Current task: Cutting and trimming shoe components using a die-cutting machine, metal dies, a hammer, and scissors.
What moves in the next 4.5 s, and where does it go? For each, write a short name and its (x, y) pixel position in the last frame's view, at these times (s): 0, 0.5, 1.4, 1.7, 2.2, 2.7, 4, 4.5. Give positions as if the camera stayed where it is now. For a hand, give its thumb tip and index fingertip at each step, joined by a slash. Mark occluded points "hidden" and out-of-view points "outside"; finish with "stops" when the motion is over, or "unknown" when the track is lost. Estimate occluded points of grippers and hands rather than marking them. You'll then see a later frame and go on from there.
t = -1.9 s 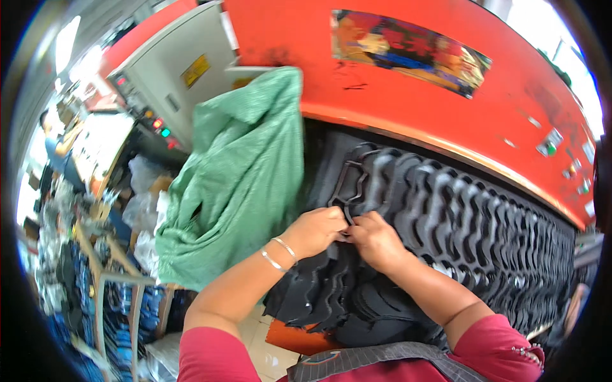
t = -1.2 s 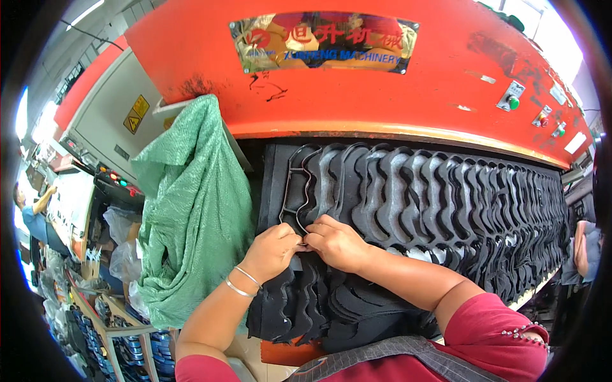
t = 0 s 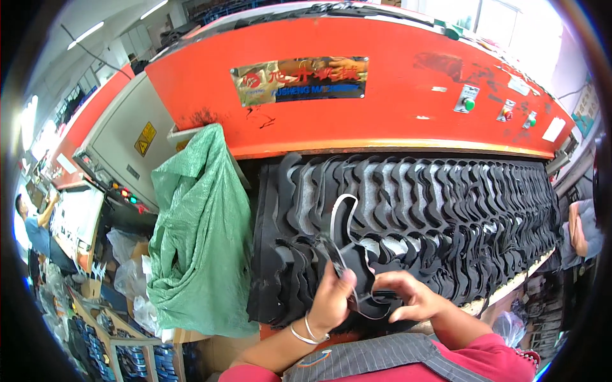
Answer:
curved metal cutting die: (352, 253) (389, 302) (457, 261) (460, 262) (465, 264) stops
small stack of black fabric cutouts: (337, 256) (362, 291) (390, 279) (369, 276) hidden hidden hidden hidden
left hand: (348, 273)/(356, 257) (392, 343)/(385, 301) (374, 304)/(380, 270) (295, 194)/(287, 188) (292, 186)/(281, 187) (290, 189)/(284, 187) (301, 190)/(295, 190) (307, 175)/(304, 183)
right hand: (389, 310)/(379, 283) (361, 313)/(362, 286) (468, 270)/(470, 268) (407, 246)/(408, 230) (320, 178)/(320, 168) (328, 178)/(328, 172) (444, 32)/(441, 34) (483, 38)/(486, 45)

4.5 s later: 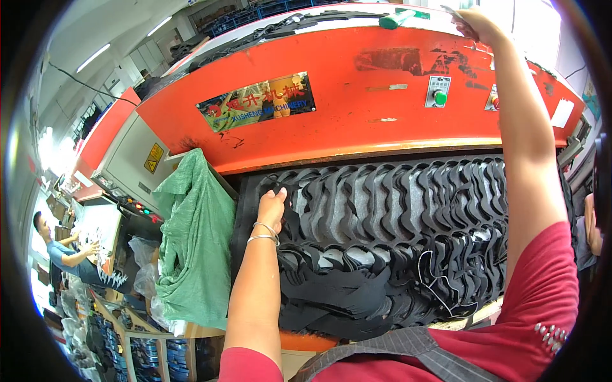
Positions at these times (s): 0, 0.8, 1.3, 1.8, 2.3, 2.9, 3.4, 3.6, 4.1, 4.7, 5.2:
orange-handled scissors: hidden (291, 226) (284, 209) (425, 253) (344, 272) (278, 237) (269, 240) (272, 249) (271, 262) (260, 272) (264, 260)
curved black fabric strip: hidden hidden hidden hidden hidden hidden (214, 229) (219, 220) (226, 223) (220, 227) (217, 227)
wavy black fabric piece: (274, 186) (266, 188) (266, 190) (340, 282) hidden hidden hidden hidden hidden hidden hidden
left hand: (280, 190)/(281, 196) (274, 193)/(277, 198) (273, 197)/(267, 196) (320, 283)/(320, 271) (256, 208)/(253, 206) (240, 206)/(238, 206) (212, 228)/(211, 224) (226, 226)/(226, 225) (241, 239)/(242, 246) (230, 242)/(235, 244) (225, 246)/(229, 246)
right hand: (448, 19)/(454, 28) (301, 199)/(283, 239) (284, 192)/(277, 221) (434, 252)/(416, 270) (352, 289)/(343, 293) (275, 229)/(279, 257) (255, 235)/(283, 260) (261, 242)/(286, 270) (264, 244)/(275, 280) (262, 250)/(261, 288) (253, 259)/(271, 280)

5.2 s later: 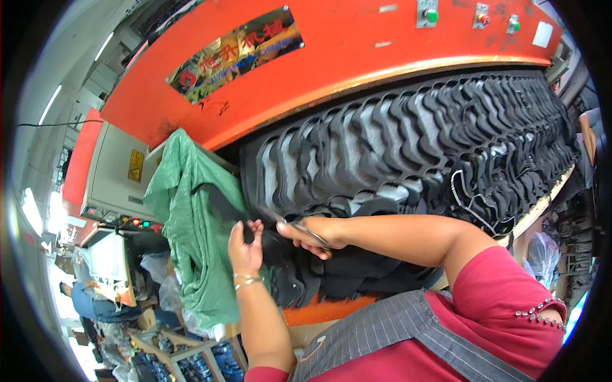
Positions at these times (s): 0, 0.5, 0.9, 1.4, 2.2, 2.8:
pile of black cut fabric pieces: (371, 267) (371, 267) (371, 267) (406, 257) (368, 209) (357, 210)
curved black fabric strip: (228, 208) (222, 277) (345, 234) hidden hidden hidden
left hand: (242, 226)/(247, 225) (233, 294)/(215, 289) (339, 286)/(334, 274) (383, 301)/(371, 235) (363, 244)/(360, 215) (353, 243)/(351, 215)
right hand: (280, 230)/(305, 248) outside outside (443, 275)/(424, 225) (419, 250)/(427, 224) (345, 251)/(372, 215)

